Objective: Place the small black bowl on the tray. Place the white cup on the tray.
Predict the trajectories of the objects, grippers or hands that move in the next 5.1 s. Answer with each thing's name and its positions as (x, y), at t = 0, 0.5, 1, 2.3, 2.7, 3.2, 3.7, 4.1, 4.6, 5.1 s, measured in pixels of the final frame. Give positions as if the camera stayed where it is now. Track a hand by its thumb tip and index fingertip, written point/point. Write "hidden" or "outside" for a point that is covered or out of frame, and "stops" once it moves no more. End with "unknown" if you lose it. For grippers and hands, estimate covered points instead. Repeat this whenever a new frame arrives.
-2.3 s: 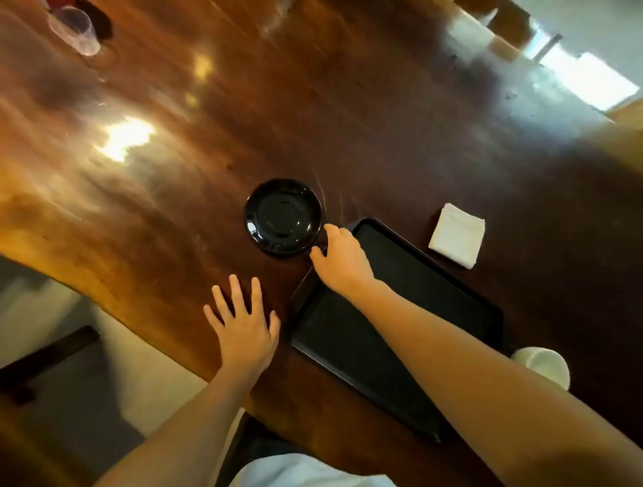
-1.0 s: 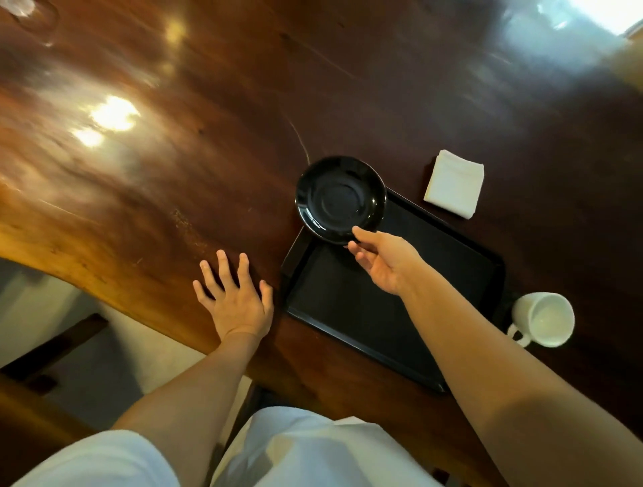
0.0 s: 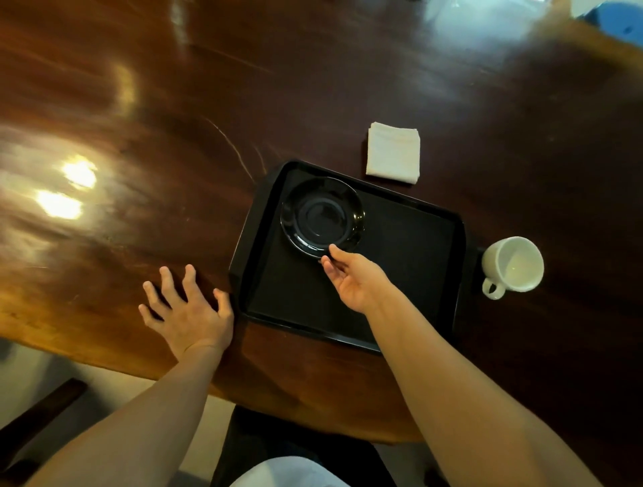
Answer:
white cup: (513, 265) (513, 265) (513, 265) (517, 262) (509, 242) (430, 232) (411, 237) stops
right hand: (327, 251)/(328, 252) (327, 242)/(326, 246) (380, 255)/(364, 262) (505, 278)/(490, 281) (491, 263)/(478, 260) (419, 257)/(412, 258) (403, 261)/(389, 268) (435, 246)/(456, 257) (415, 177)/(430, 180) (398, 172)/(418, 183)

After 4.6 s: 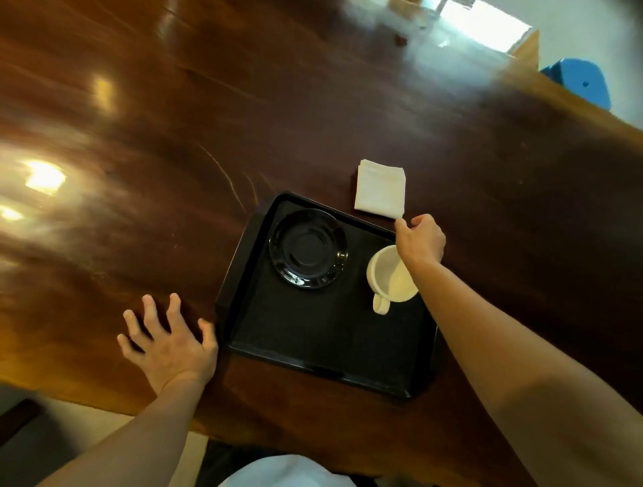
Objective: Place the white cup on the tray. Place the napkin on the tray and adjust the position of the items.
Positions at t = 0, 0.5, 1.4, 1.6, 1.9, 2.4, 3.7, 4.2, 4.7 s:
white cup: (392, 273) (392, 273) (392, 273) (392, 273) (392, 273) (392, 273) (392, 273) (402, 270) (424, 269)
folded white napkin: (380, 189) (380, 189) (381, 183) (369, 195) (336, 302) (338, 331) (335, 338) stops
right hand: (401, 217)/(415, 219) (386, 208)/(403, 219) (387, 196)/(398, 186) (377, 218)/(389, 199) (351, 317)/(352, 288) (350, 352)/(355, 324) (388, 314)/(392, 311) (382, 297)/(379, 302) (402, 295)/(399, 298)

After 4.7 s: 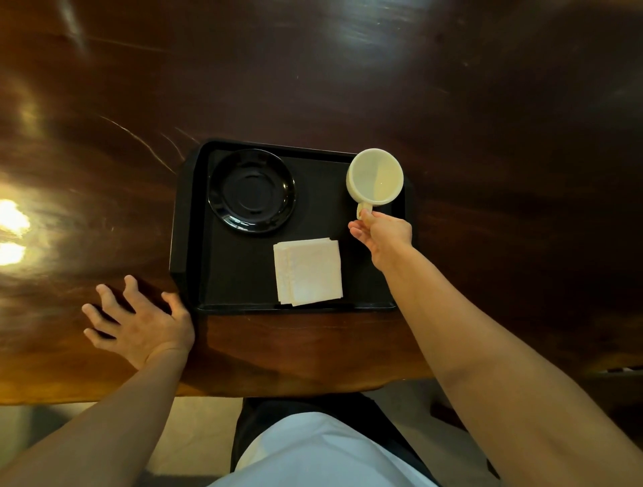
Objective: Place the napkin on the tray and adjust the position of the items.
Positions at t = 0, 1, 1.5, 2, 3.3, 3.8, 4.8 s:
small black bowl: (251, 191) (251, 191) (251, 191) (242, 180) stops
folded white napkin: (307, 271) (307, 271) (307, 271) (307, 271) (303, 273) (318, 250) (324, 241)
right hand: (360, 211)/(360, 216) (352, 218)/(350, 221) (273, 222)/(274, 227) (261, 222)/(261, 225) (322, 256)/(323, 245) (346, 245)/(350, 240) (348, 252)/(361, 245)

